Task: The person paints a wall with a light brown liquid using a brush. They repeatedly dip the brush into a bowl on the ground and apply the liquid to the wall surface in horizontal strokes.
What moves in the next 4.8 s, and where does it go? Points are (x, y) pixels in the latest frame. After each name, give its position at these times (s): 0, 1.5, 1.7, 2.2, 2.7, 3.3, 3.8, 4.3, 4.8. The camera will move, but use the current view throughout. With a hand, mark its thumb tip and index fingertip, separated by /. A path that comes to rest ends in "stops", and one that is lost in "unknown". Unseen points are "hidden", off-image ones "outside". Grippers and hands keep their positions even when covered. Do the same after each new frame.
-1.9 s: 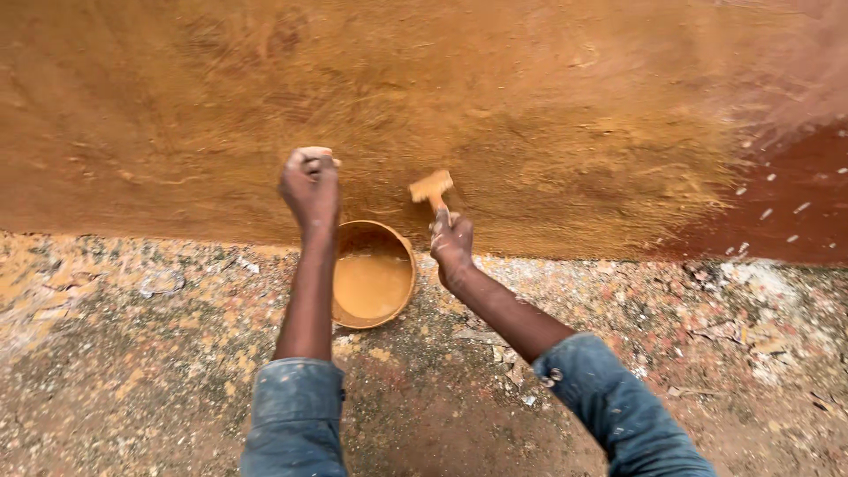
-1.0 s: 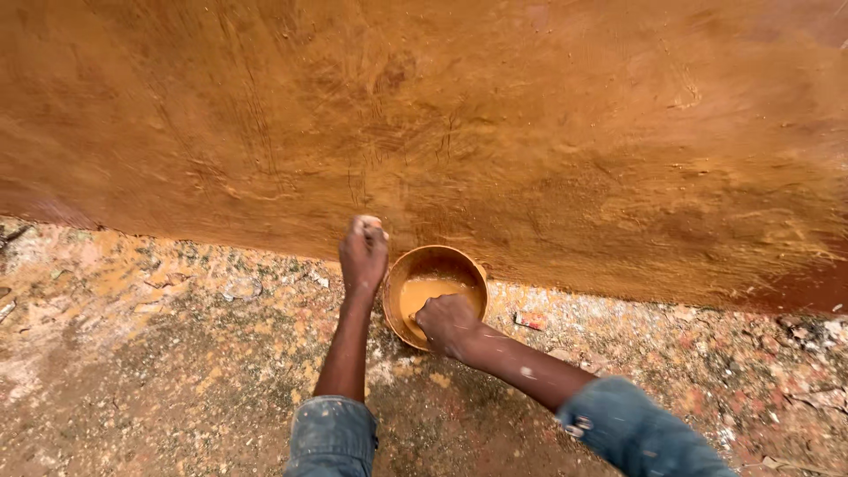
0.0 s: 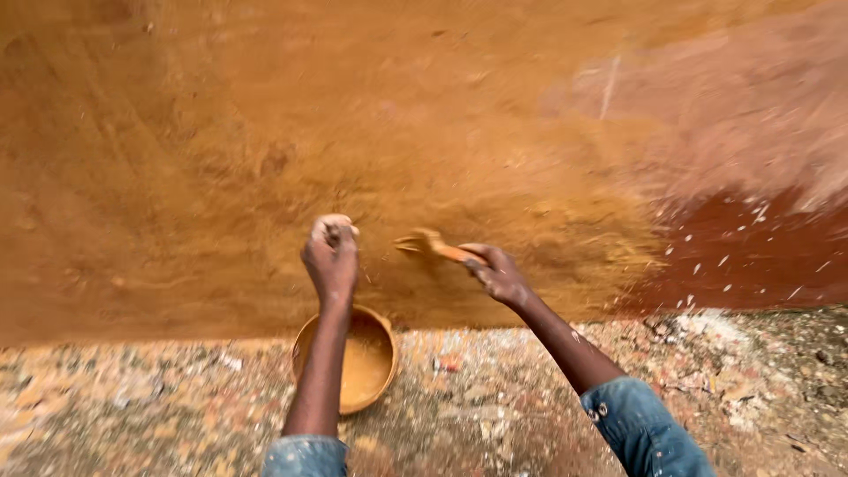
paintbrush with orange handle: (444, 249) (455, 291) (547, 287) (530, 282) (514, 286) (534, 282) (482, 286) (655, 306) (445, 323)
left hand: (344, 226)/(347, 224) (420, 233)/(421, 233) (431, 232)/(434, 233) (442, 229)/(446, 229) (453, 227)/(455, 227) (459, 245)/(457, 239) (463, 245)/(459, 238) (479, 258)/(478, 252) (459, 255)/(458, 248)
right hand: (463, 261)/(456, 252) (467, 303)/(473, 321) (550, 301)/(557, 325) (535, 297)/(529, 318) (521, 298)/(524, 309) (533, 295)/(529, 298) (490, 303)/(496, 310) (639, 307)/(636, 322) (458, 331)/(474, 330)

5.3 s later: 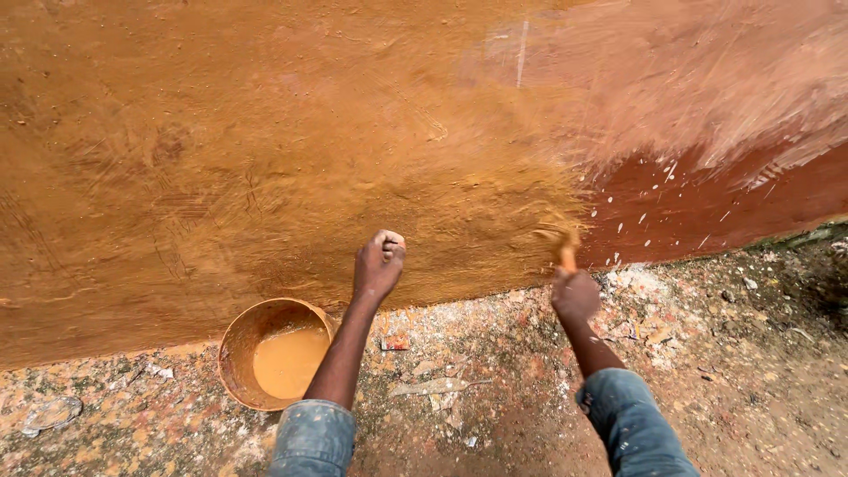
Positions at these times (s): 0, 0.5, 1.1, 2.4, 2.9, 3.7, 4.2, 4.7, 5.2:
paintbrush with orange handle: (566, 252) (443, 274) (508, 265) (551, 288) (406, 277) (542, 278) (378, 302) (560, 263) (446, 261)
left hand: (399, 248)/(399, 244) (407, 250)/(408, 248) (397, 248)/(399, 246) (380, 229)/(386, 247) (388, 228)/(378, 249) (350, 237)/(345, 251) (364, 244)/(360, 252) (385, 247)/(380, 253) (367, 248)/(364, 253)
right hand: (557, 267)/(563, 287) (451, 282)/(448, 304) (517, 270)/(511, 286) (551, 284)/(547, 286) (414, 284)/(415, 293) (530, 279)/(529, 289) (394, 307)/(397, 317) (549, 274)/(547, 290) (440, 277)/(451, 283)

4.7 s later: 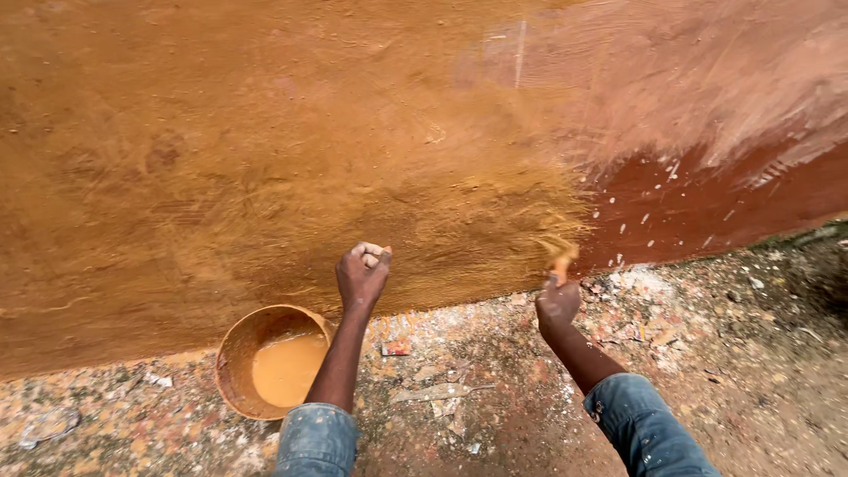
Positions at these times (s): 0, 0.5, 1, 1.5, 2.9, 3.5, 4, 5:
paintbrush with orange handle: (562, 262) (448, 263) (333, 284) (282, 346) (482, 235) (564, 251) (381, 273) (546, 265)
left hand: (386, 250)/(382, 257) (368, 252)/(366, 257) (243, 254)/(238, 251) (181, 314)/(169, 313) (334, 235)/(330, 235) (316, 249)/(312, 246) (331, 244)/(328, 239) (328, 231)/(325, 229)
right hand: (551, 273)/(550, 289) (442, 279)/(453, 285) (342, 293)/(354, 293) (300, 345)/(316, 334) (508, 245)/(508, 244) (556, 264)/(556, 272) (375, 299)/(381, 303) (541, 280)/(545, 293)

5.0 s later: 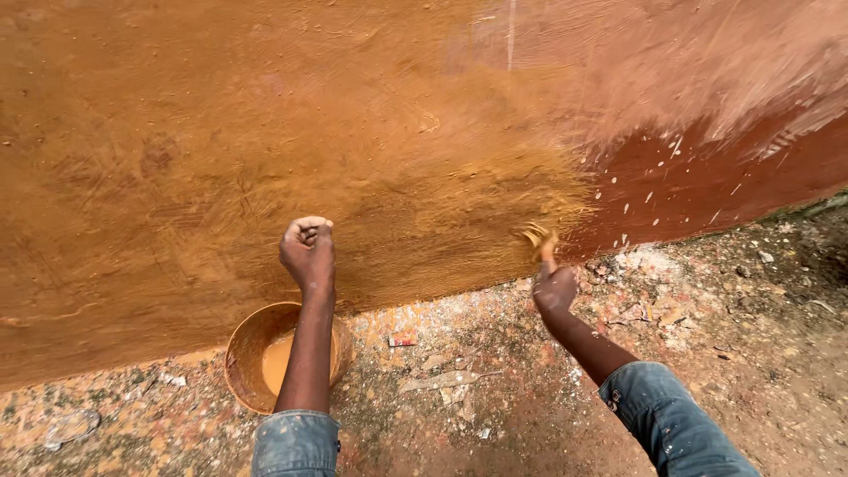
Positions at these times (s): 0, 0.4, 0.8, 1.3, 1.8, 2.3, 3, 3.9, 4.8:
paintbrush with orange handle: (546, 249) (388, 256) (280, 344) (304, 370) (446, 194) (687, 136) (534, 154) (557, 153) hidden
left hand: (324, 223)/(321, 221) (208, 189)/(210, 185) (200, 262)/(196, 255) (249, 244)/(244, 239) (353, 178)/(351, 177) (473, 166)/(469, 162) (450, 86)/(423, 75) (439, 139)/(437, 137) (510, 109)/(516, 115)
right hand: (541, 264)/(546, 277) (410, 276)/(407, 286) (309, 343)/(315, 339) (312, 372)/(331, 366) (474, 193)/(471, 194) (703, 159)/(696, 156) (542, 179)/(533, 189) (563, 176)/(559, 183) (467, 250)/(466, 254)

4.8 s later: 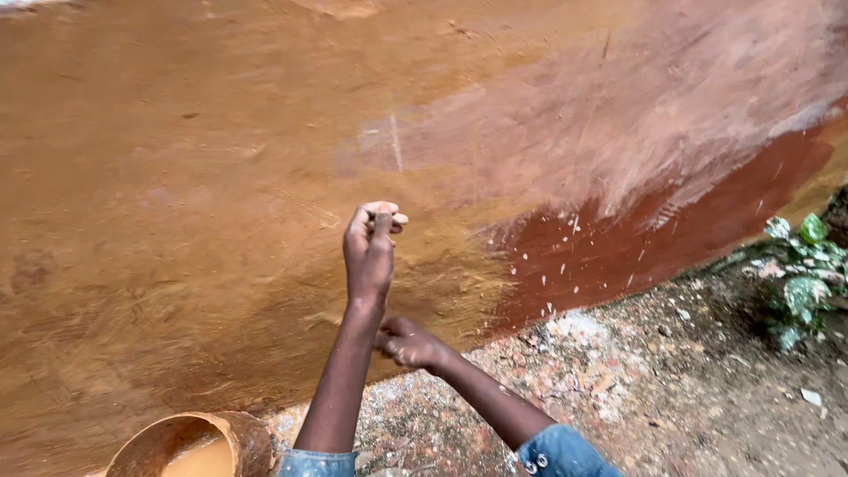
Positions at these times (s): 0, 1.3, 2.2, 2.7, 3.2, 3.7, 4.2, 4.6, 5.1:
paintbrush with orange handle: hidden (473, 334) (426, 328) (494, 267) (426, 328) (531, 292) (405, 352) (439, 294) (530, 258)
left hand: (385, 208)/(395, 212) (387, 248)/(391, 250) (384, 253)/(388, 256) (414, 262)/(417, 256) (388, 256)/(391, 252) (397, 272)/(400, 267) (403, 282)/(404, 278) (393, 277)/(395, 272) (348, 272)/(351, 269)
right hand: (376, 338)/(378, 341) (474, 333)/(487, 342) (428, 337)/(429, 348) (492, 282)/(491, 292) (437, 342)/(438, 341) (530, 308)/(526, 312) (413, 351)/(412, 354) (454, 311)/(453, 318) (524, 275)/(515, 280)

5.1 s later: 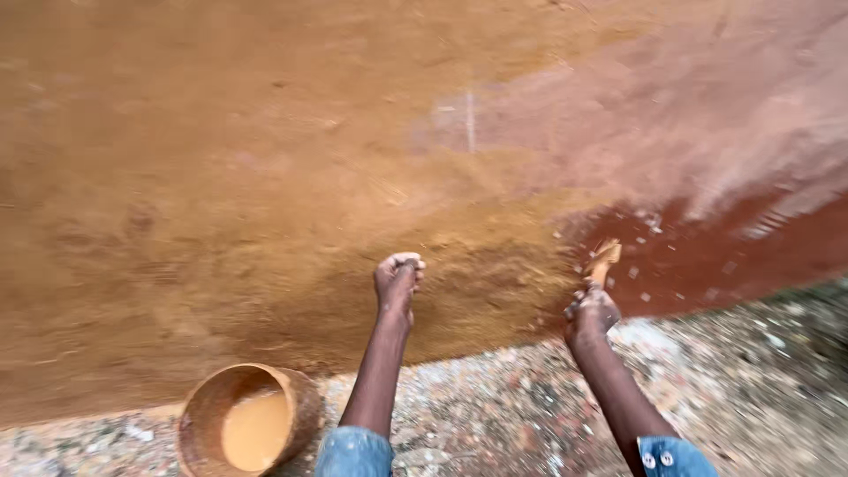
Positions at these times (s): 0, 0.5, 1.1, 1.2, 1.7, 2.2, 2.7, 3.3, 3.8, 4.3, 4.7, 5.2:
paintbrush with orange handle: (602, 266) (322, 373) (250, 380) (230, 418) (245, 432) (293, 360) (557, 225) (423, 267) (408, 279) (571, 269) (534, 254) (486, 234)
left hand: (414, 254)/(417, 251) (302, 239)/(311, 236) (168, 310)/(168, 312) (163, 328)/(159, 334) (201, 328)/(185, 336) (170, 262)/(158, 249) (376, 234)/(361, 213) (395, 234)/(389, 217) (396, 240)/(394, 224) (434, 254)/(434, 246) (407, 252)/(412, 249) (397, 238)/(403, 238)
right hand: (592, 283)/(582, 286) (344, 382)/(341, 377) (270, 383)/(294, 382) (243, 410)/(270, 403) (260, 424)/(262, 422) (326, 351)/(330, 347) (562, 249)/(555, 254) (432, 292)/(426, 287) (431, 281)/(421, 284) (556, 281)/(554, 285) (408, 299)/(400, 301) (497, 259)/(494, 256)

